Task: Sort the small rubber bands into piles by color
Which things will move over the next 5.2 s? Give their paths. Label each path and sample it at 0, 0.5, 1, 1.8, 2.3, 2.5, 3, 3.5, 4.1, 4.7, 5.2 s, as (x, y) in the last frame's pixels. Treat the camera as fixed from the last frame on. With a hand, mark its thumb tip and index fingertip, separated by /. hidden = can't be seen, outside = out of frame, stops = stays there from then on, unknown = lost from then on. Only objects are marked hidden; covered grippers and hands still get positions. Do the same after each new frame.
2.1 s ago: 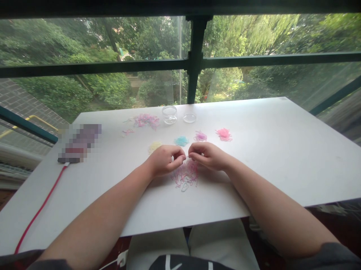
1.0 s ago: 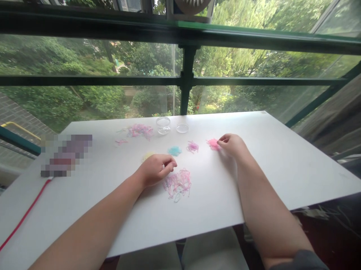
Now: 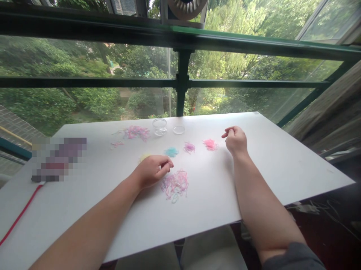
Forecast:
left hand: (169, 165)/(172, 169) (174, 177)/(177, 171) (174, 176)/(175, 175) (174, 173)/(180, 171) (175, 176)/(181, 172) (172, 177)/(182, 171) (174, 175)/(178, 176) (174, 172)/(176, 172) (175, 170)/(175, 171) (178, 174)/(177, 170) (179, 176)/(178, 171)
right hand: (230, 132)/(225, 132) (191, 176)/(184, 170) (189, 169)/(186, 170) (188, 170)/(188, 168) (188, 168)/(187, 168) (188, 168)/(187, 168) (188, 168)/(187, 168) (188, 168)/(187, 169) (184, 169)/(183, 170) stops

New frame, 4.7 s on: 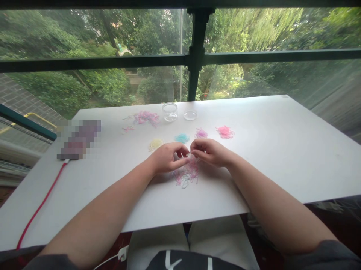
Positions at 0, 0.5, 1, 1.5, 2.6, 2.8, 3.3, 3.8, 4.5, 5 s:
yellow rubber band: (190, 155) (189, 156) (188, 154) (187, 154) (179, 153) (177, 150) (163, 143) hidden hidden hidden
yellow rubber band: hidden hidden hidden hidden hidden hidden (192, 144) (191, 145) (187, 150) (187, 152)
left hand: (188, 161)/(187, 157) (190, 162)/(188, 158) (187, 156)/(186, 157) (185, 155)/(183, 158) (176, 153)/(176, 157) (174, 150)/(173, 156) (161, 143)/(163, 145) (153, 142)/(158, 141) (183, 154)/(186, 148) (181, 153)/(182, 154)
right hand: (194, 153)/(194, 155) (192, 155)/(194, 157) (191, 157)/(193, 158) (191, 156)/(192, 158) (196, 148)/(198, 151) (196, 148)/(199, 151) (196, 146)/(199, 149) (196, 147)/(199, 149) (193, 151)/(194, 152) (192, 154)/(193, 155)

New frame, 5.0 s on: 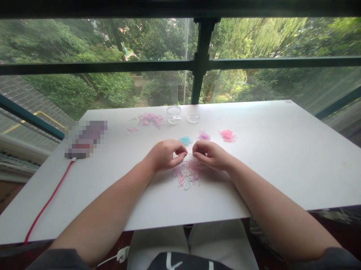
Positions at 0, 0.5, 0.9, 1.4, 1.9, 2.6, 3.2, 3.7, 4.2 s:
yellow rubber band: (190, 154) (186, 153) (164, 142) (161, 143) hidden hidden hidden hidden hidden
left hand: (184, 155)/(185, 156) (183, 155)/(184, 155) (162, 144)/(162, 144) (158, 144)/(159, 144) (164, 141)/(166, 140) (185, 155)/(186, 156) (184, 155)/(184, 157) (170, 146)/(170, 148) (156, 143)/(158, 142)
right hand: (195, 156)/(196, 157) (197, 155)/(198, 156) (199, 154)/(198, 155) (199, 153)/(198, 154) (199, 153)/(195, 152) (195, 154)/(193, 155) (197, 150)/(195, 152) (199, 145)/(195, 146) (194, 157)/(191, 156)

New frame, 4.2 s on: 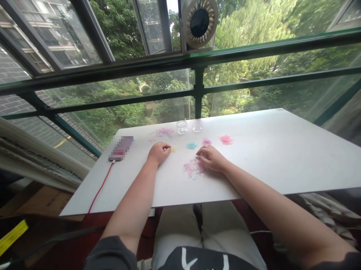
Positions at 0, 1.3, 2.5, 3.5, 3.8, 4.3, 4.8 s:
purple rubber band: hidden hidden hidden (206, 150) (206, 149) (204, 142) hidden
left hand: (170, 149)/(171, 149) (174, 148)/(176, 147) (173, 143)/(174, 146) (183, 147)/(182, 145) (207, 153)/(207, 152) (204, 144)/(204, 143) (198, 140)/(197, 136)
right hand: (200, 157)/(197, 157) (212, 153)/(206, 152) (209, 152)/(207, 153) (208, 152)/(207, 152) (208, 151)/(207, 151) (217, 145)/(216, 146) (214, 150)/(211, 150)

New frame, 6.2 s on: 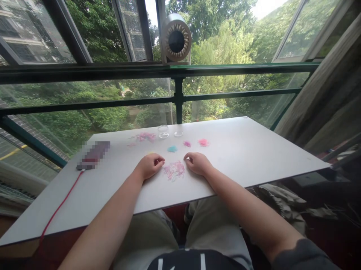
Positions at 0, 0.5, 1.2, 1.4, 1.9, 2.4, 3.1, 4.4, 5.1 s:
left hand: (163, 163)/(164, 163) (161, 161)/(163, 160) (159, 158)/(154, 150) (155, 157)/(155, 150) (155, 156)/(155, 151) (165, 162)/(168, 158) (169, 165)/(172, 162) stops

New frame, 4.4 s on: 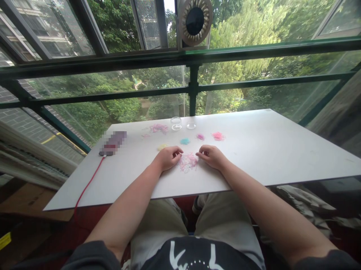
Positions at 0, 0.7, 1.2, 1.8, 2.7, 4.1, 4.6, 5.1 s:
left hand: (180, 156)/(182, 155) (180, 156)/(182, 154) (187, 151)/(187, 148) (183, 146)/(185, 148) stops
right hand: (197, 154)/(201, 157) (200, 153)/(198, 154) (193, 146)/(191, 145) (189, 142)/(188, 143) (190, 147)/(189, 149) stops

